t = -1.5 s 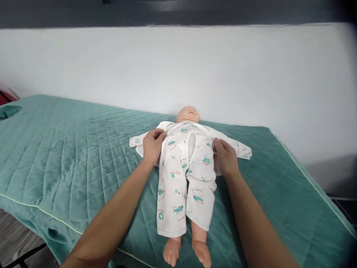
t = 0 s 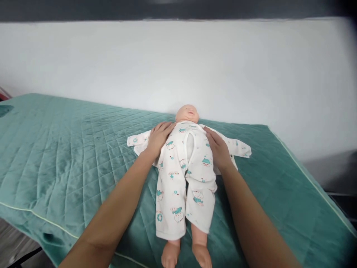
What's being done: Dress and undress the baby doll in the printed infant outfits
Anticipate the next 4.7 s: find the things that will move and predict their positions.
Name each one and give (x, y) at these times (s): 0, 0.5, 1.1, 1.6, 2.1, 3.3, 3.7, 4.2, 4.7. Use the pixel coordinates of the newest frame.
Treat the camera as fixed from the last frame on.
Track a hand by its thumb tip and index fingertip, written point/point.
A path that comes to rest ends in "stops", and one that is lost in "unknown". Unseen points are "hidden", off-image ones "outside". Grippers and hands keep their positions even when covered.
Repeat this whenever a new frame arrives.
white printed baby pants: (186, 177) (186, 175) (183, 179) (182, 189) (183, 182) (183, 183) (183, 186) stops
left hand: (171, 134)/(177, 124) (160, 159)/(166, 150) (157, 237)/(161, 228) (157, 255)/(163, 255) (153, 239)/(153, 230) (153, 244)/(154, 250) (157, 243)/(154, 249) outside/(172, 258) (180, 249)/(186, 248)
right hand: (207, 133)/(203, 129) (211, 222)/(220, 198) (205, 229)/(201, 222) (213, 266)/(208, 257) (206, 244)/(206, 227) (179, 247)/(176, 239) (182, 266)/(175, 263) outside/(216, 247) (204, 254)/(204, 237)

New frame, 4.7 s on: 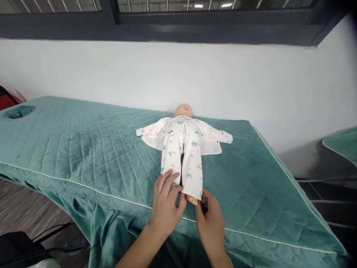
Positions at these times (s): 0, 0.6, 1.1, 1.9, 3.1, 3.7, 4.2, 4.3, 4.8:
left hand: (179, 192)/(183, 190) (169, 200)/(170, 190) (166, 190)/(167, 188) (170, 147)/(175, 141) (162, 154)/(163, 156) (166, 162)/(172, 159) (153, 151)/(157, 144) (150, 146)/(150, 139) (148, 140)/(146, 141)
right hand: (195, 197)/(196, 190) (197, 201)/(199, 192) (209, 187)/(209, 178) (196, 153)/(195, 152) (201, 154)/(199, 161) (197, 160)/(194, 164) (206, 152)/(202, 151) (214, 151)/(211, 148) (218, 137)/(219, 142)

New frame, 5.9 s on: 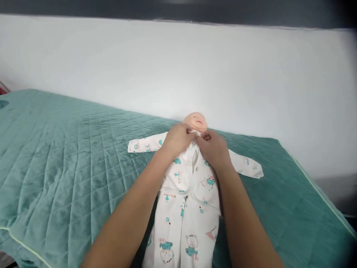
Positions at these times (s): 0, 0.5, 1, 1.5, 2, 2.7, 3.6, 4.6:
left hand: (192, 132)/(193, 134) (194, 128)/(195, 131) (196, 131)/(199, 134) (195, 131)/(198, 132) (195, 135)/(199, 130) (194, 135)/(200, 135) (190, 135)/(199, 133) (194, 146)/(193, 151)
right hand: (198, 137)/(201, 139) (203, 137)/(201, 138) (202, 136)/(199, 136) (200, 135)/(197, 136) (199, 139)/(197, 134) (204, 135)/(200, 139) (202, 135)/(196, 137) (198, 152)/(200, 157)

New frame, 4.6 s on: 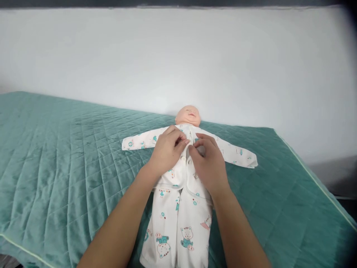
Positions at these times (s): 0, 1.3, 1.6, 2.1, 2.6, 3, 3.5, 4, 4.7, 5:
left hand: (187, 140)/(186, 144) (187, 143)/(187, 145) (186, 142)/(187, 145) (187, 143)/(187, 145) (188, 144)/(189, 146) (184, 146)/(186, 147) (181, 147)/(184, 146) (180, 146)/(182, 146) (181, 145)/(186, 140) (185, 144)/(188, 144)
right hand: (191, 145)/(194, 150) (196, 143)/(193, 142) (195, 145)/(192, 143) (196, 143)/(192, 142) (190, 147)/(191, 145) (188, 150)/(190, 145) (189, 149)/(191, 146) (190, 145)/(189, 152) stops

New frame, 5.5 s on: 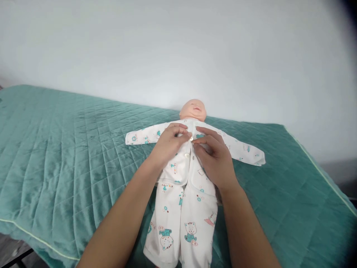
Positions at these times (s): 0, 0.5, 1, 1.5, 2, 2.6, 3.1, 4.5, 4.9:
left hand: (190, 134)/(191, 138) (188, 138)/(197, 136) (188, 140)/(187, 143) (192, 160)/(192, 157) (192, 155)/(189, 157) (192, 160)/(191, 158) (193, 156)/(192, 158) stops
right hand: (197, 145)/(193, 145) (201, 142)/(196, 139) (201, 146)/(203, 148) (199, 162)/(202, 168) (194, 151)/(202, 165) (198, 151)/(201, 163) (197, 152)/(200, 164) (201, 146)/(196, 152) (201, 148)/(198, 154)

